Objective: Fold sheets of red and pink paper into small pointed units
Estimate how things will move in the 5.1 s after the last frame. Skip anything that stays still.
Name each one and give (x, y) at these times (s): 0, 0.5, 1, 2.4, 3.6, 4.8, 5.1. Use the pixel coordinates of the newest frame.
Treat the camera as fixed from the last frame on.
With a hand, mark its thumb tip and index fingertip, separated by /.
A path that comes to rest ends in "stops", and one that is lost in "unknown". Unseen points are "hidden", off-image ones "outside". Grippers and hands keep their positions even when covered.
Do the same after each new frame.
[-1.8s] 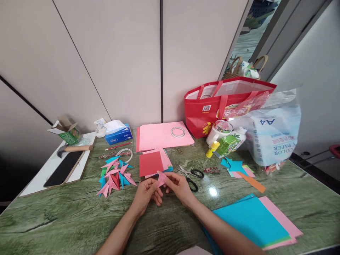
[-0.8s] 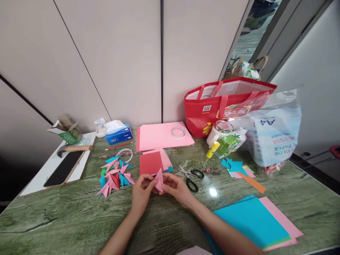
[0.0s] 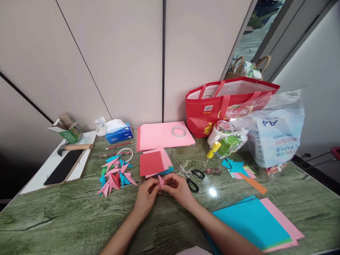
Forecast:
right hand: (161, 188)/(162, 183) (165, 180)/(165, 180) (165, 180)/(163, 179) (164, 184)/(162, 180) (164, 183)/(162, 180) (168, 182)/(167, 182) (170, 184)/(169, 185)

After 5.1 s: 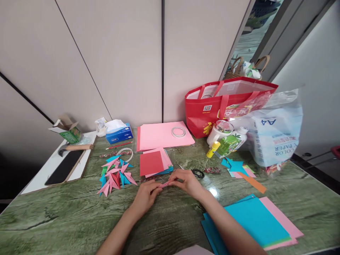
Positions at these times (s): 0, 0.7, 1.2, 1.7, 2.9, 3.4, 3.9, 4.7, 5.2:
folded pink paper unit: (165, 185) (164, 184) (165, 183) (165, 183) (166, 181) (125, 169) (121, 169) stops
pink square paper sheet: (164, 160) (164, 160) (164, 160) (164, 160) (164, 160) (164, 160) (159, 165) (157, 169) (158, 176)
red square paper sheet: (151, 164) (151, 164) (151, 164) (151, 164) (151, 164) (151, 164) (152, 161) (154, 156) (154, 156)
left hand: (162, 188)/(167, 189) (164, 186)/(165, 193) (164, 187)/(164, 194) (165, 187)/(165, 192) (164, 186)/(162, 192) (132, 170)/(136, 166) (148, 178)/(151, 170) (159, 185)/(145, 164) (157, 181)/(152, 171)
right hand: (170, 184)/(168, 185) (167, 181)/(168, 176) (168, 180)/(169, 178) (165, 183)/(167, 181) (163, 183)/(167, 186) (167, 181)/(159, 180) (170, 179)/(162, 170) (172, 179)/(167, 178) (166, 182)/(166, 184)

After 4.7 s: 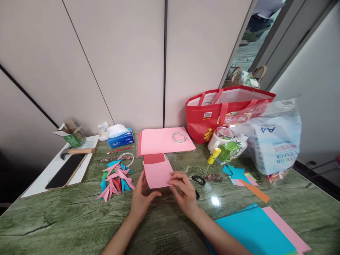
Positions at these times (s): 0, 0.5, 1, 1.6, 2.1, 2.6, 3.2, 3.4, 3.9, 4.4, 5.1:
pink square paper sheet: (159, 174) (159, 181) (162, 187) (162, 190) (162, 190) (162, 191) (162, 191) (163, 191) (163, 192) (164, 194) (164, 190)
left hand: (160, 190)/(146, 169) (158, 187)/(153, 176) (157, 186)/(156, 182) (156, 184)/(158, 183) (156, 184)/(158, 182) (156, 184)/(158, 184) (156, 185)/(158, 186) (156, 184)/(158, 185) (157, 185)/(159, 186) (159, 187)/(160, 188) (164, 190)/(165, 188)
right hand: (173, 185)/(168, 184) (167, 188)/(167, 190) (167, 187)/(165, 181) (166, 187)/(163, 184) (167, 187)/(163, 184) (166, 187)/(163, 185) (166, 187)/(164, 186) (166, 187)/(164, 186) (166, 189)/(162, 186) (165, 191)/(162, 191) (167, 186)/(168, 188)

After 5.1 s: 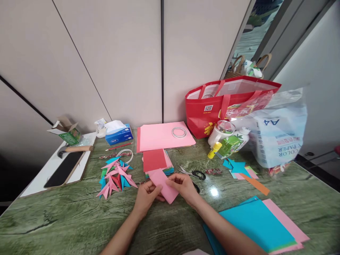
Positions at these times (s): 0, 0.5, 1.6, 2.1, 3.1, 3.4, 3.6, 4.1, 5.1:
pink square paper sheet: (164, 186) (165, 187) (163, 184) (161, 181) (160, 179) (160, 180) (159, 179) (152, 175) (162, 179)
left hand: (163, 186)/(165, 184) (163, 186)/(164, 190) (163, 187)/(163, 195) (160, 184)/(161, 186) (159, 183)/(160, 183) (158, 183)/(160, 185) (158, 183)/(159, 185) (152, 178)/(152, 178) (160, 184)/(159, 179)
right hand: (167, 182)/(168, 184) (167, 182)/(168, 184) (162, 194)/(163, 179) (164, 191)/(165, 176) (163, 189)/(164, 179) (162, 189)/(163, 181) (163, 189)/(164, 181) (168, 180)/(170, 177) (171, 179)/(167, 176)

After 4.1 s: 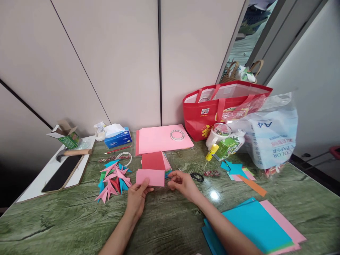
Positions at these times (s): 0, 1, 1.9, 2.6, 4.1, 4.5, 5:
pink square paper sheet: (150, 178) (160, 182) (162, 183) (161, 180) (173, 172) (159, 183) (157, 183)
left hand: (151, 181)/(151, 180) (158, 186)/(158, 182) (159, 190)/(158, 179) (160, 190)/(159, 181) (149, 182)/(147, 181) (159, 188)/(159, 180) (159, 187)/(159, 182)
right hand: (167, 183)/(168, 179) (169, 182)/(165, 179) (173, 183)/(166, 180) (171, 185)/(167, 177) (173, 177)/(175, 167) (164, 191)/(165, 190) (163, 188)/(163, 180)

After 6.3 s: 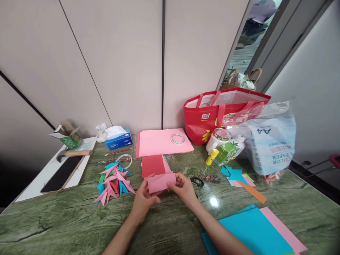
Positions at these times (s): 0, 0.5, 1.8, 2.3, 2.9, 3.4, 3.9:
pink square paper sheet: (161, 183) (160, 187) (160, 189) (160, 188) (160, 189) (161, 190) (163, 194)
left hand: (159, 194)/(156, 176) (159, 190)/(157, 182) (156, 187)/(157, 182) (156, 187)/(157, 182) (156, 187)/(157, 182) (156, 188)/(157, 185) (159, 190)/(161, 187)
right hand: (168, 184)/(171, 181) (165, 187)/(166, 181) (165, 189)/(166, 182) (165, 188)/(166, 181) (165, 188)/(167, 184) (165, 188)/(167, 185) (165, 188)/(164, 189)

